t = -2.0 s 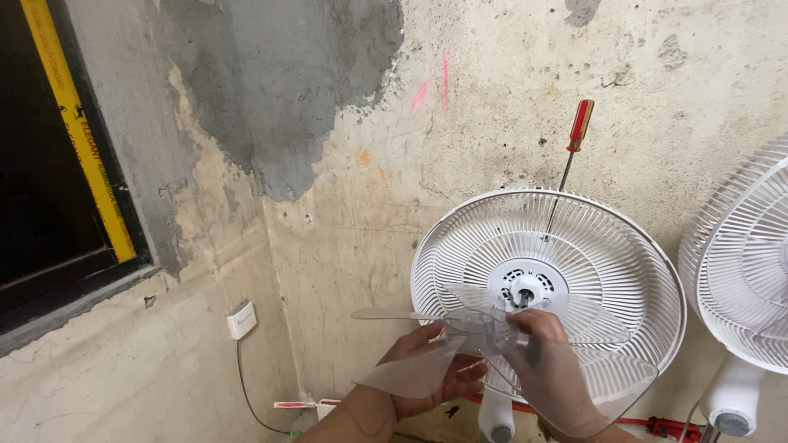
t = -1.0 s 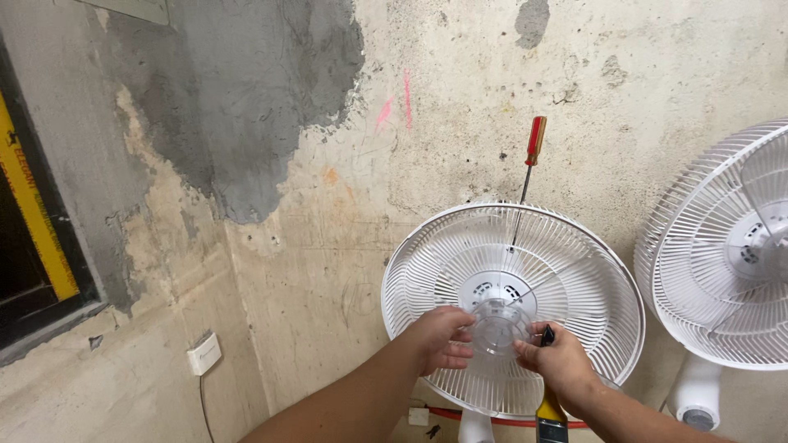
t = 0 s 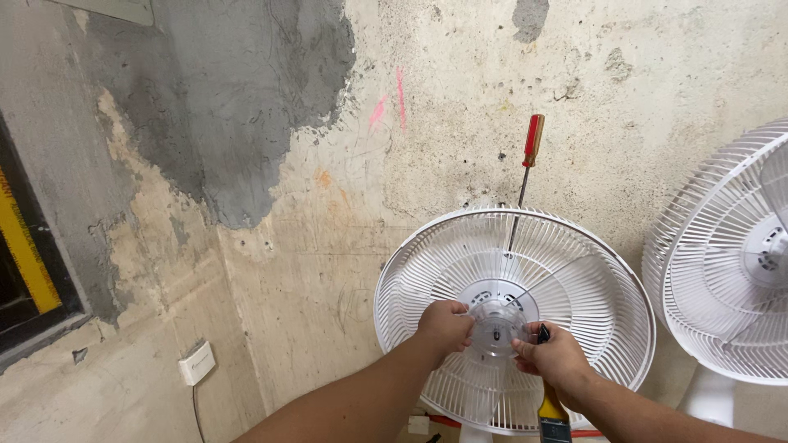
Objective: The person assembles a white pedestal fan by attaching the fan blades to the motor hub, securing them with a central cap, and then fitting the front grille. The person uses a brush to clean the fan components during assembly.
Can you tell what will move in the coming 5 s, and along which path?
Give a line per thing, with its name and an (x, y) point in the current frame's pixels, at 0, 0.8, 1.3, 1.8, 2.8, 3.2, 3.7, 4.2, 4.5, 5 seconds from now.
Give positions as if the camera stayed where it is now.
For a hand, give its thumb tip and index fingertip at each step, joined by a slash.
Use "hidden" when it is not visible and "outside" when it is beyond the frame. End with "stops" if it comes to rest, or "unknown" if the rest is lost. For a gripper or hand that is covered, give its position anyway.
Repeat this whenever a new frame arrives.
yellow paintbrush with black handle tip: (552, 404) (539, 419) (563, 420) (565, 359) (492, 243) (542, 269) (541, 227) (527, 228) (532, 258) (528, 256)
left hand: (471, 324)/(470, 311) (493, 333)/(494, 345) (487, 330)/(499, 344) (486, 330)/(496, 346) (486, 334)/(493, 344) (445, 296)/(402, 292) (459, 283)/(457, 285) stops
right hand: (515, 342)/(516, 341) (510, 357)/(509, 367) (518, 349)/(523, 358) (571, 288)/(571, 318) (485, 245)/(489, 239) (550, 264)/(550, 259) (552, 221)/(552, 218) (537, 233)/(537, 227) (540, 242)/(540, 249) (540, 245)/(537, 247)

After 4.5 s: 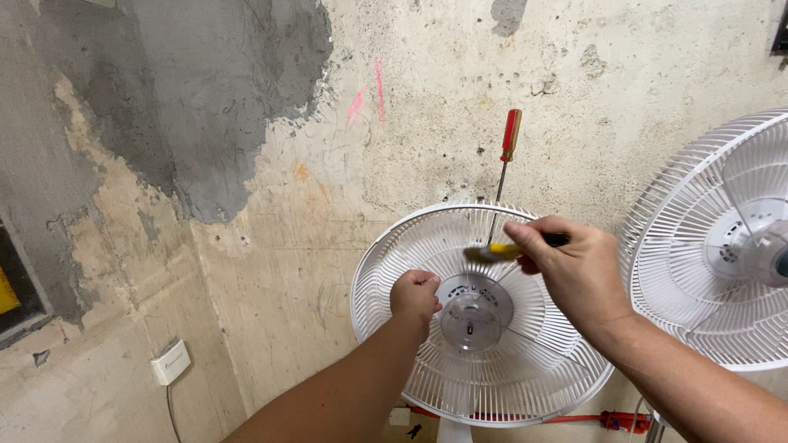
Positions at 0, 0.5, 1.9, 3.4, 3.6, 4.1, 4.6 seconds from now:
yellow paintbrush with black handle tip: (507, 250) (504, 248) (614, 396) outside outside outside outside
left hand: (439, 279)/(437, 281) (439, 280)/(437, 281) (442, 376)/(445, 387) outside outside outside outside
right hand: (514, 234)/(515, 240) (514, 237)/(512, 239) (630, 378)/(625, 385) outside outside outside outside

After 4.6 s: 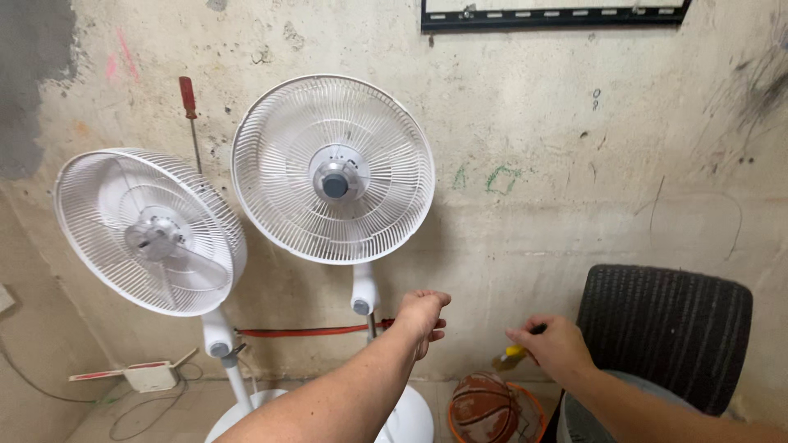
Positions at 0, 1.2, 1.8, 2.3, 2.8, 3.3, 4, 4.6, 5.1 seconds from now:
yellow paintbrush with black handle tip: (516, 349) (640, 347) (691, 350) (697, 365) (692, 370) (700, 369) (746, 340) (763, 334) (738, 328)
gray front fan grille: (622, 418) (622, 418) (622, 418) (622, 418) (681, 421) (694, 416) outside outside outside
left hand: (447, 295)/(441, 297) (572, 322)/(559, 322) (594, 344)/(577, 344) (548, 442)/outside outside outside (571, 337)/(570, 350) (604, 323)/(600, 339) (622, 317)/(621, 337)
right hand: (508, 331)/(522, 346) (631, 329)/(639, 336) (681, 332)/(691, 344) (685, 347)/(693, 357) (683, 351)/(691, 361) (691, 348)/(697, 358) (725, 326)/(738, 345) (755, 356)/(750, 356) (749, 341)/(745, 343)

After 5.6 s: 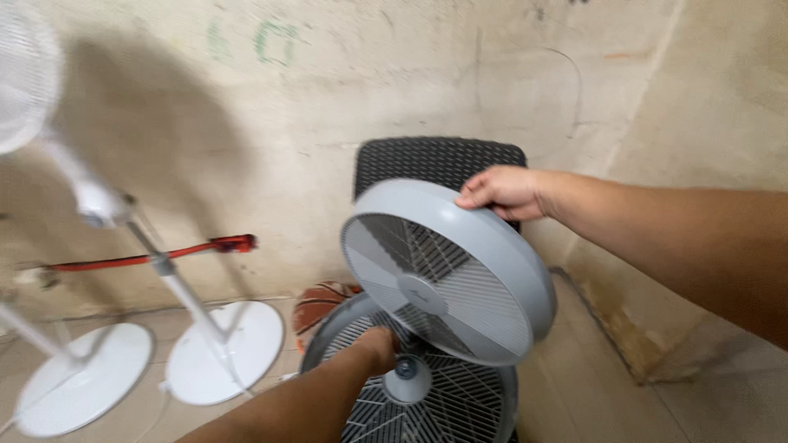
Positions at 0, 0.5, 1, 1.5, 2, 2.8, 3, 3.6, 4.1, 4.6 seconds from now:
yellow paintbrush with black handle tip: (431, 234) (421, 229) (447, 223) (386, 335) (410, 398) (343, 210) (288, 189) (204, 120) (4, 124) outside
blue-gray round blade cap: (405, 367) (402, 374) (338, 324) (351, 213) (352, 231) (287, 157) (247, 134) (132, 64) outside outside
gray front fan grille: (438, 278) (419, 267) (406, 283) (411, 337) (420, 360) (330, 344) (330, 344) (330, 344) hidden hidden
left hand: (386, 360)/(396, 351) (389, 387)/(400, 374) (355, 330)/(323, 319) (372, 222)/(357, 234) (371, 242)/(359, 239) (325, 176)/(320, 172) (290, 157)/(287, 154) (207, 93)/(208, 100) outside/(11, 92) outside
right hand: (457, 200)/(459, 207) (449, 183)/(447, 189) (422, 244)/(424, 244) (385, 381)/(394, 375) (391, 403)/(391, 399) (332, 224)/(334, 213) (276, 201)/(279, 189) (190, 129)/(199, 120) outside/(4, 110) outside

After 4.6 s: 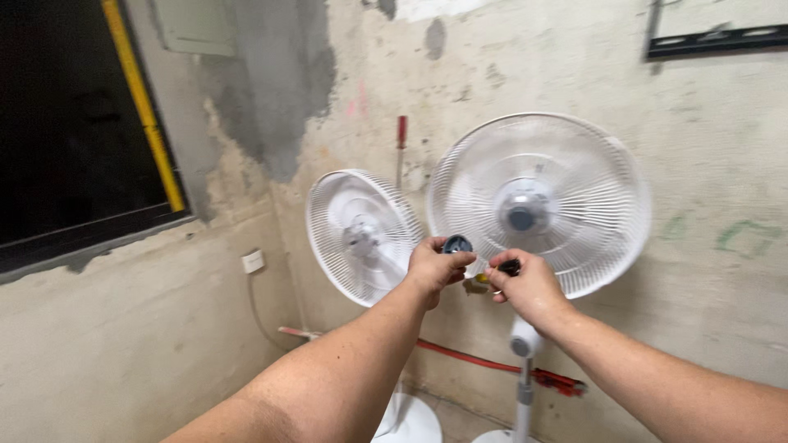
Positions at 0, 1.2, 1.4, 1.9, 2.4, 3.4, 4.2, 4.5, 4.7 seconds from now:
yellow paintbrush with black handle tip: (488, 276) (355, 182) (350, 177) (343, 181) (340, 189) (351, 186) (352, 192) (352, 174) (359, 179)
blue-gray round blade cap: (457, 247) (338, 217) (337, 203) (330, 213) (333, 228) (333, 222) (349, 226) (347, 237) (348, 242)
left hand: (473, 255)/(454, 242) (332, 206)/(343, 212) (327, 199)/(338, 204) (324, 208)/(332, 212) (329, 221)/(336, 222) (328, 217)/(337, 217) (339, 221)/(348, 219) (345, 228)/(348, 229) (346, 234)/(351, 232)
right hand: (487, 270)/(489, 269) (363, 165)/(367, 165) (357, 162)/(361, 162) (351, 168)/(354, 169) (351, 172)/(355, 172) (358, 174)/(363, 175) (356, 173)/(361, 178) (353, 159)/(359, 161) (354, 158)/(362, 162)

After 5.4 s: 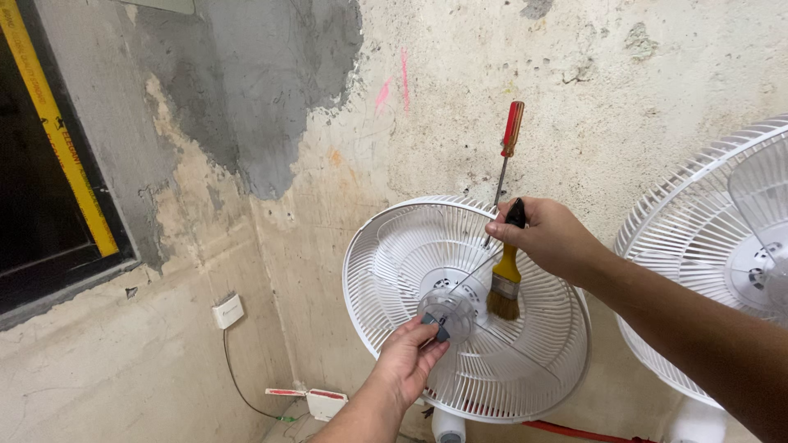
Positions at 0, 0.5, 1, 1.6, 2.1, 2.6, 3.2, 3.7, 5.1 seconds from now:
yellow paintbrush with black handle tip: (507, 265) (506, 267) (514, 270) (517, 273) (518, 274) (519, 278) (519, 280) (525, 282) (527, 282)
blue-gray round blade cap: (435, 327) (436, 324) (438, 324) (439, 326) (443, 327) (439, 324) (443, 328) (446, 325) (453, 327)
left hand: (432, 326)/(430, 313) (445, 320)/(433, 318) (446, 318)/(433, 324) (437, 320)/(438, 322) (442, 318)/(440, 323) (453, 328)/(433, 322) (437, 317)/(437, 336) (459, 337)/(433, 331) (444, 312)/(440, 318)
right hand: (490, 229)/(497, 233) (487, 234)/(494, 236) (491, 237)/(497, 240) (495, 239)/(500, 242) (493, 243)/(497, 245) (494, 245)/(498, 246) (495, 248)/(498, 249) (501, 249)/(505, 249) (504, 247)/(507, 245)

